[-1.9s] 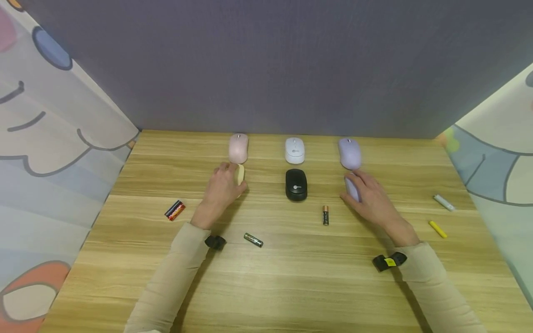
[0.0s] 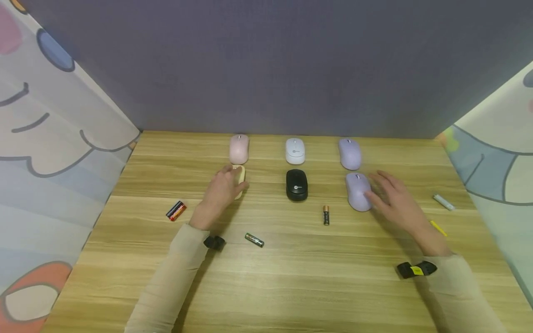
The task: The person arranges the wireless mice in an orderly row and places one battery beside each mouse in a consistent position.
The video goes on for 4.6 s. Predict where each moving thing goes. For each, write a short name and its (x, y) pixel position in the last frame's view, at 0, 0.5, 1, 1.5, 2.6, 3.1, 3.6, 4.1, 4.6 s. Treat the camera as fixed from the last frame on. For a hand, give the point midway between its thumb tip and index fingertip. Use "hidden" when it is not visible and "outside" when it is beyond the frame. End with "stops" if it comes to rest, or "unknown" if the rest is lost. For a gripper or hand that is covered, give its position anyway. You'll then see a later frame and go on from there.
light blue battery: (444, 202) (444, 202) (444, 202) (444, 202) (443, 200) (442, 201) (438, 195) (419, 182) (395, 172)
right hand: (373, 186) (400, 188) (429, 191) (445, 197) (447, 199) (445, 198) (441, 192) (423, 178) (400, 169)

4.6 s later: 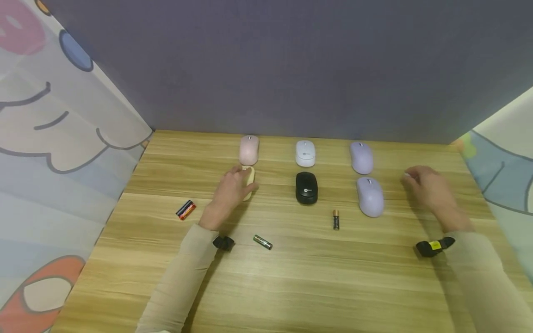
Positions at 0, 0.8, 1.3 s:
light blue battery: (410, 178) (391, 170) (383, 169)
right hand: (414, 174) (393, 165) (388, 160)

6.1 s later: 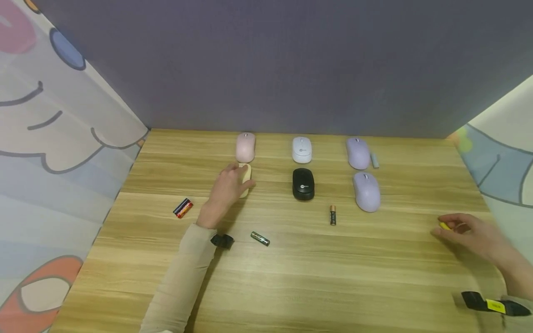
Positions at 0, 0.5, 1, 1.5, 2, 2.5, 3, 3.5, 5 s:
yellow battery: (447, 228) (448, 228) (447, 227) (443, 218) (429, 200) (410, 186) (394, 175) (373, 163) (325, 153)
right hand: (447, 226) (453, 228) (456, 228) (453, 222) (438, 200) (419, 187) (401, 174) (378, 163) (327, 152)

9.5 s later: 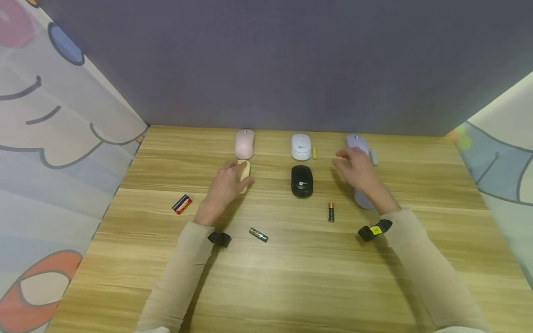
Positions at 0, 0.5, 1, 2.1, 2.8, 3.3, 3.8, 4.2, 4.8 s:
pair of red and dark blue batteries: (182, 203) (182, 203) (182, 203) (182, 203) (182, 203) (182, 204) (183, 204) (188, 203) (194, 204)

